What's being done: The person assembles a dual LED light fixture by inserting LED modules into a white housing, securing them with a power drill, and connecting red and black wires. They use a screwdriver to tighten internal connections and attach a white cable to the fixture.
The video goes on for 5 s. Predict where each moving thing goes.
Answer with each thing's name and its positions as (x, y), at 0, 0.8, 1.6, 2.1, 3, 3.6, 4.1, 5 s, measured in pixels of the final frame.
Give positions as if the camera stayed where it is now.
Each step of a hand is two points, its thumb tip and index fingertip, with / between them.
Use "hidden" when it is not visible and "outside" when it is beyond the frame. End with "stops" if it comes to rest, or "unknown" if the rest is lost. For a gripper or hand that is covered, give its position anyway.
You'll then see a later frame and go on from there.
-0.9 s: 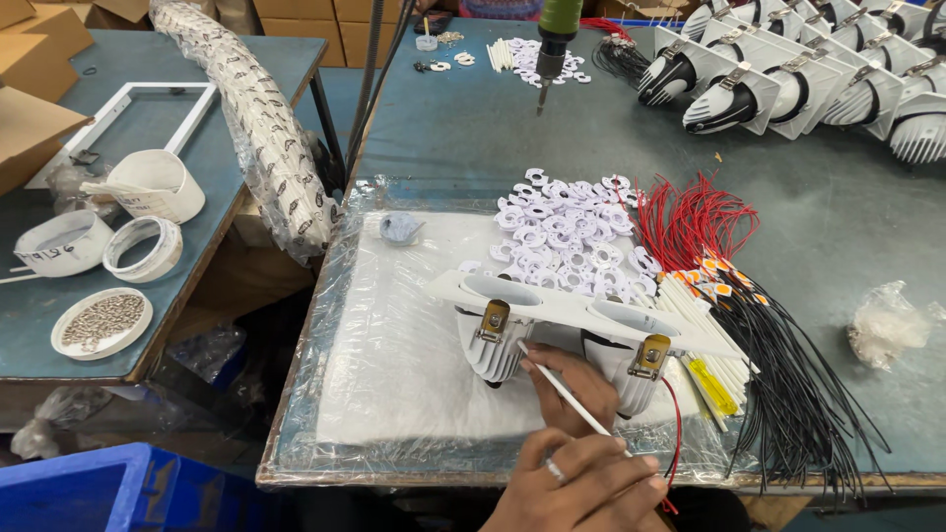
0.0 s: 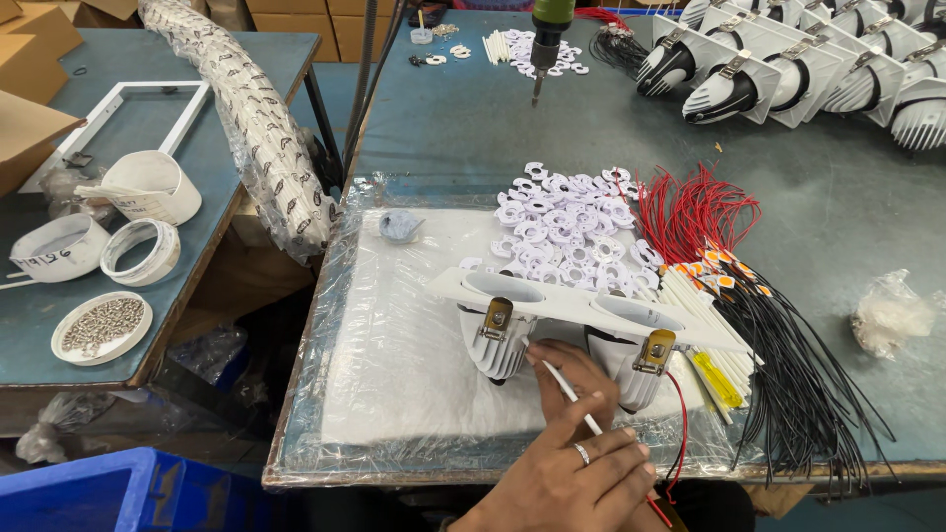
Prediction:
white dual LED light fixture: (576, 315) (576, 315) (576, 315) (576, 315) (576, 315) (576, 315) (576, 315) (573, 367)
white cable sleeve: (569, 393) (560, 383) (551, 387) (558, 396) (551, 390) (558, 397) (563, 411) (580, 493)
left hand: (629, 496)/(637, 472) (633, 497)/(641, 469) (637, 511)/(621, 494) (645, 517)/(634, 504) (641, 505)/(631, 490) (634, 516)/(619, 509) (628, 529)/(607, 521) (485, 413)/(477, 367)
right hand: (532, 357)/(537, 345) (519, 352)/(529, 340) (525, 365)/(536, 351) (529, 366)/(535, 356) (528, 372)/(532, 370) (511, 360)/(519, 363) (527, 381)/(535, 384) (547, 435)/(549, 407)

